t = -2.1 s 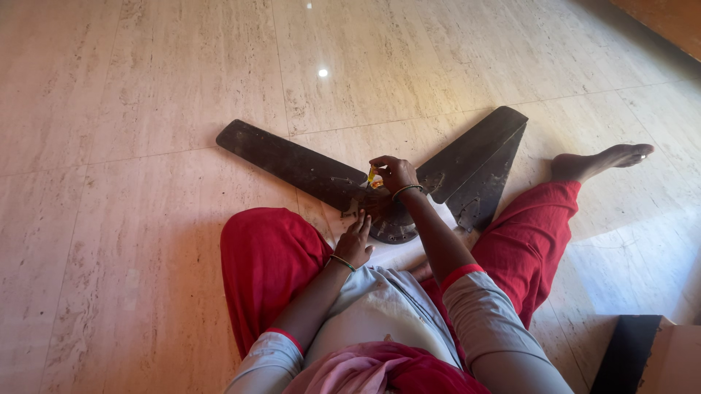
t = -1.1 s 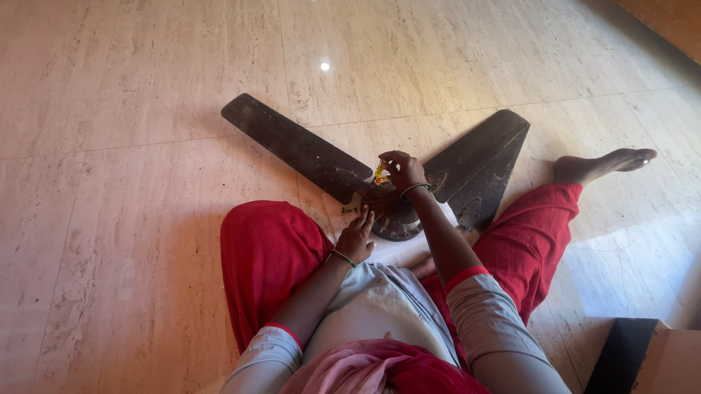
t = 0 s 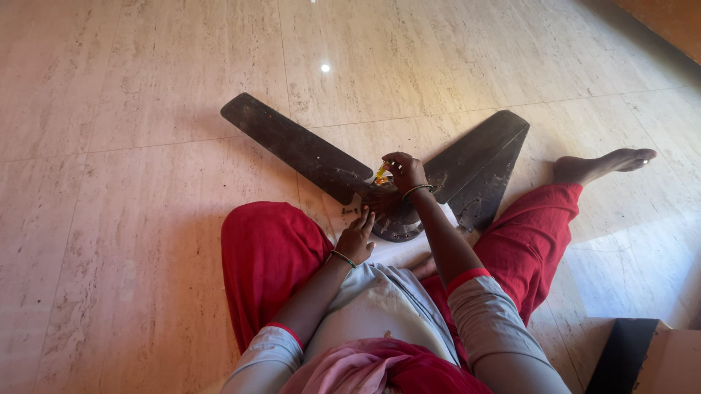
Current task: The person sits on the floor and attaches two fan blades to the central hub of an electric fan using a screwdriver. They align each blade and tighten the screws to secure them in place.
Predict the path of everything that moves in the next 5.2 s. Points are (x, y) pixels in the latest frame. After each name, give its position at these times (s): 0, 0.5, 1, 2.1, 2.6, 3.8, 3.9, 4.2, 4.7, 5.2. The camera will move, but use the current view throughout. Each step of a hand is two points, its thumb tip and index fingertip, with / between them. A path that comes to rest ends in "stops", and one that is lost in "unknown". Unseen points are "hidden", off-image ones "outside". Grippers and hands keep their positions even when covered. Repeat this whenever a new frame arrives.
left hand: (375, 246)/(372, 211) (375, 246)/(372, 211) (375, 246)/(372, 212) (374, 247)/(370, 212) (375, 247)/(371, 213) (318, 184)/(321, 183) (319, 184)/(321, 185) (320, 189)/(323, 187) (324, 193)/(324, 191) (326, 195)/(326, 192)

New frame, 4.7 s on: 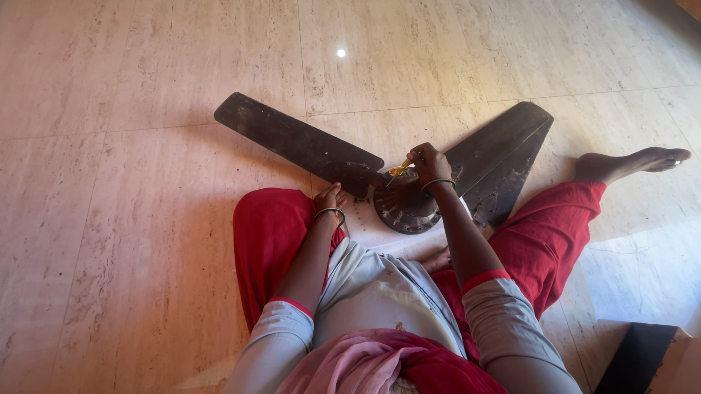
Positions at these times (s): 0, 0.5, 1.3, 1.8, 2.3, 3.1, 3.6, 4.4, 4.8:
left hand: (339, 183)/(339, 180) (341, 185)/(341, 182) (358, 206)/(358, 199) (365, 224)/(365, 193) (367, 218)/(372, 193) (364, 212)/(369, 205) (366, 210)/(366, 206) (375, 184)/(377, 179) (376, 184)/(380, 180)

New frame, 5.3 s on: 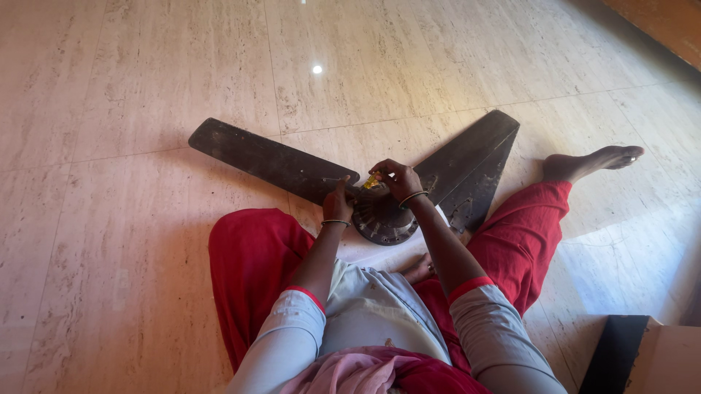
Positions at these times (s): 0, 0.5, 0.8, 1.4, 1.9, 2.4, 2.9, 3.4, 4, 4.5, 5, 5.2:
yellow-handled screwdriver: (371, 182) (371, 182) (371, 183) (369, 182) (368, 183) (368, 185) (367, 185) (367, 185) (365, 185) (362, 184) stops
left hand: (353, 199)/(349, 178) (358, 201)/(347, 173) (355, 200)/(345, 171) (352, 199)/(346, 178) (351, 199)/(348, 180) (351, 199)/(350, 179) (351, 200)/(351, 180) (349, 198)/(351, 180) (351, 198)/(353, 182) (354, 198)/(357, 188) stops
right hand: (374, 176)/(374, 169) (376, 176)/(374, 170) (376, 176)/(374, 170) (371, 177)/(372, 169) (370, 178)/(370, 170) (370, 179)/(369, 172) (369, 180)/(369, 173) (369, 180)/(370, 173) (367, 182)/(370, 174) (365, 181)/(359, 173) (365, 181)/(360, 175) (361, 185)/(353, 176)

